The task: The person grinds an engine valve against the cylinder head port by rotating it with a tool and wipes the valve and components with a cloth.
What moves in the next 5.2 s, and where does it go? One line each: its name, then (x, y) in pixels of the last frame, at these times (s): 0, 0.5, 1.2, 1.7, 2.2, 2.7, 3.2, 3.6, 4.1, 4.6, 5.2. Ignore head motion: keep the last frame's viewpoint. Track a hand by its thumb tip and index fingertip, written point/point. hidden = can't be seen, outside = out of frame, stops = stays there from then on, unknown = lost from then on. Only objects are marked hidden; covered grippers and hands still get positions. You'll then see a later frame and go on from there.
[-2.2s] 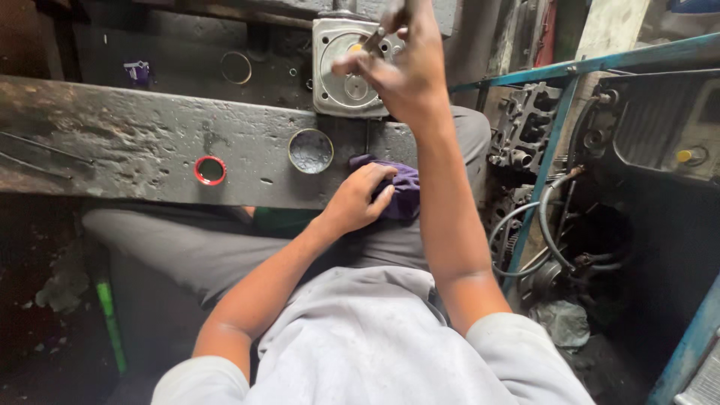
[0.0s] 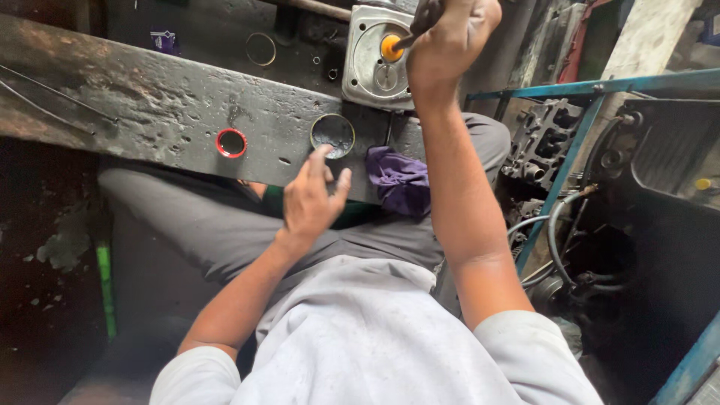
valve lapping stick with orange suction cup: (404, 43) (402, 41) (404, 44) (403, 44) (408, 33) (405, 38) (404, 34) (401, 25) (404, 31) (408, 34) (405, 39)
left hand: (349, 175)/(330, 148) (354, 183)/(338, 140) (355, 180)/(339, 142) (355, 87)/(366, 42) (352, 86)/(370, 40) (350, 81)/(372, 35) (342, 81)/(369, 33) (355, 92)/(370, 46) (357, 80)/(371, 35) (356, 76)/(374, 33) (352, 99)/(368, 54)
right hand: outside/(439, 25) outside/(442, 2) outside/(423, 11) (395, 34)/(417, 28) (431, 16)/outside (402, 26)/(426, 17) (420, 13)/(416, 0) (421, 8)/(412, 14) (424, 4)/outside (400, 23)/(428, 15) (406, 21)/(421, 13)

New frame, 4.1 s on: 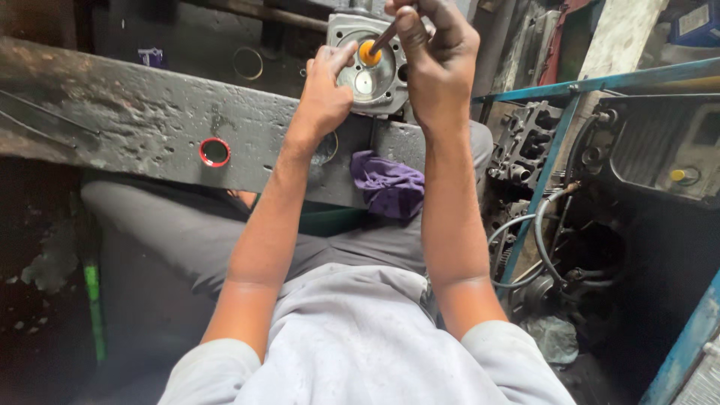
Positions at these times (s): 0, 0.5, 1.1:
left hand: (343, 88)/(355, 44) (342, 84)/(358, 42) (339, 107)/(352, 62)
right hand: (401, 12)/(394, 5) (379, 31)/(406, 22) (385, 28)/(399, 21)

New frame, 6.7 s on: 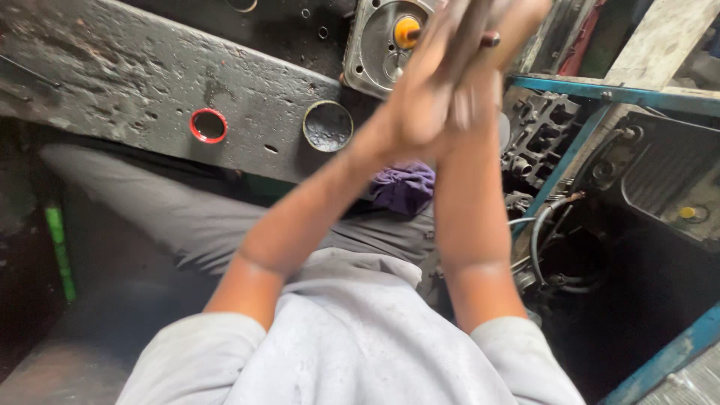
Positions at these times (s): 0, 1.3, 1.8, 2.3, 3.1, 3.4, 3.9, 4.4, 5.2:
valve lapping stick with orange suction cup: (433, 36) hidden hidden (428, 26) (441, 44) (436, 39) (435, 28) (442, 24) (432, 49)
left hand: (490, 105)/outside (340, 177)/(326, 126) (339, 175)/(325, 128) (336, 167)/(314, 121) (357, 71)/(380, 17) (358, 70)/(387, 12) (352, 63)/(387, 12) (355, 68)/(391, 8) (399, 186)/(405, 160)

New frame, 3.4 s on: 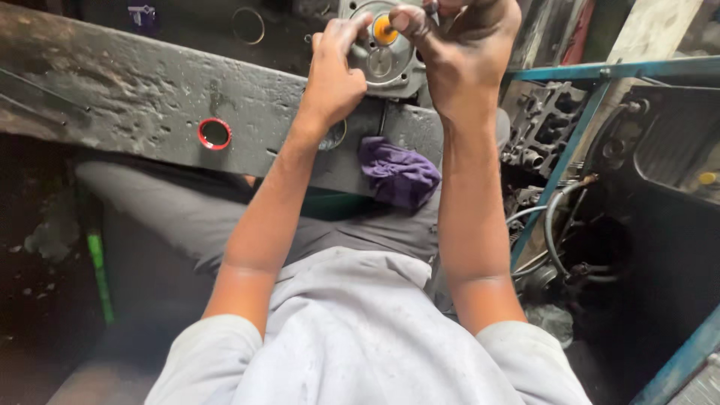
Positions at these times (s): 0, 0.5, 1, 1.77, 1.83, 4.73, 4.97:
valve lapping stick with orange suction cup: (398, 24) (399, 17) (405, 13) (398, 35) (408, 22) (421, 41) (408, 33)
left hand: (349, 77)/(368, 22) (342, 71)/(368, 22) (345, 75)/(371, 18) (401, 184)/(404, 158) (399, 177)/(405, 157) (382, 113)/(375, 60) (244, 66)/(244, 29)
right hand: (409, 22)/(433, 11) (416, 2)/outside outside (415, 18)/(427, 18) (430, 14)/(432, 8) outside outside/(464, 22)

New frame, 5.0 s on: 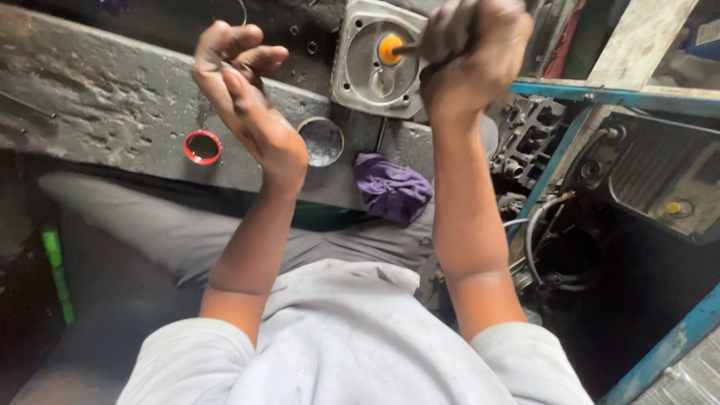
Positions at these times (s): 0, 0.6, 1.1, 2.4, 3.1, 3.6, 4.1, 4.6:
left hand: (233, 78)/(233, 34) (403, 119)/(401, 67) (453, 83)/(452, 13) (352, 198)/(351, 172) (359, 204)/(360, 180) (360, 209)/(360, 185) (363, 213)/(365, 189) (368, 213)/(370, 174)
right hand: (508, 6)/(467, 43) outside outside (412, 33)/(422, 20) (407, 43)/(431, 33) (433, 15)/(416, 16) (409, 37)/(408, 26) (383, 68)/(426, 2)

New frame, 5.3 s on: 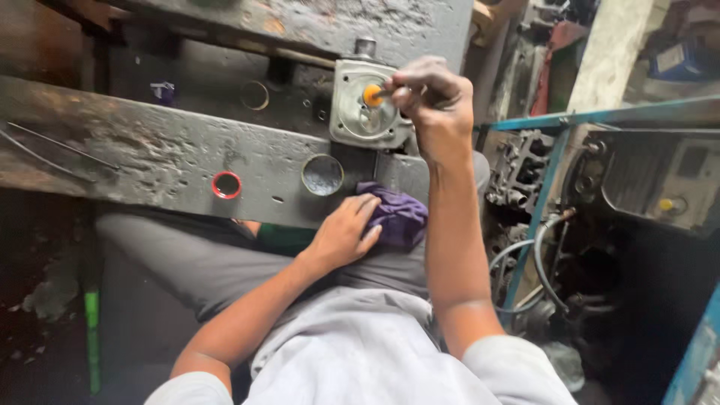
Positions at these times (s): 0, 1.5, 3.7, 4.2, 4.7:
valve lapping stick with orange suction cup: (388, 90) (391, 71) hidden (381, 84) (397, 82)
left hand: (380, 224)/(378, 193) (375, 218)/(375, 190) (398, 102)/(395, 58) (362, 73)/(371, 51) (413, 214)/(400, 166)
right hand: (388, 92)/(395, 80) (414, 79)/(420, 68) unknown

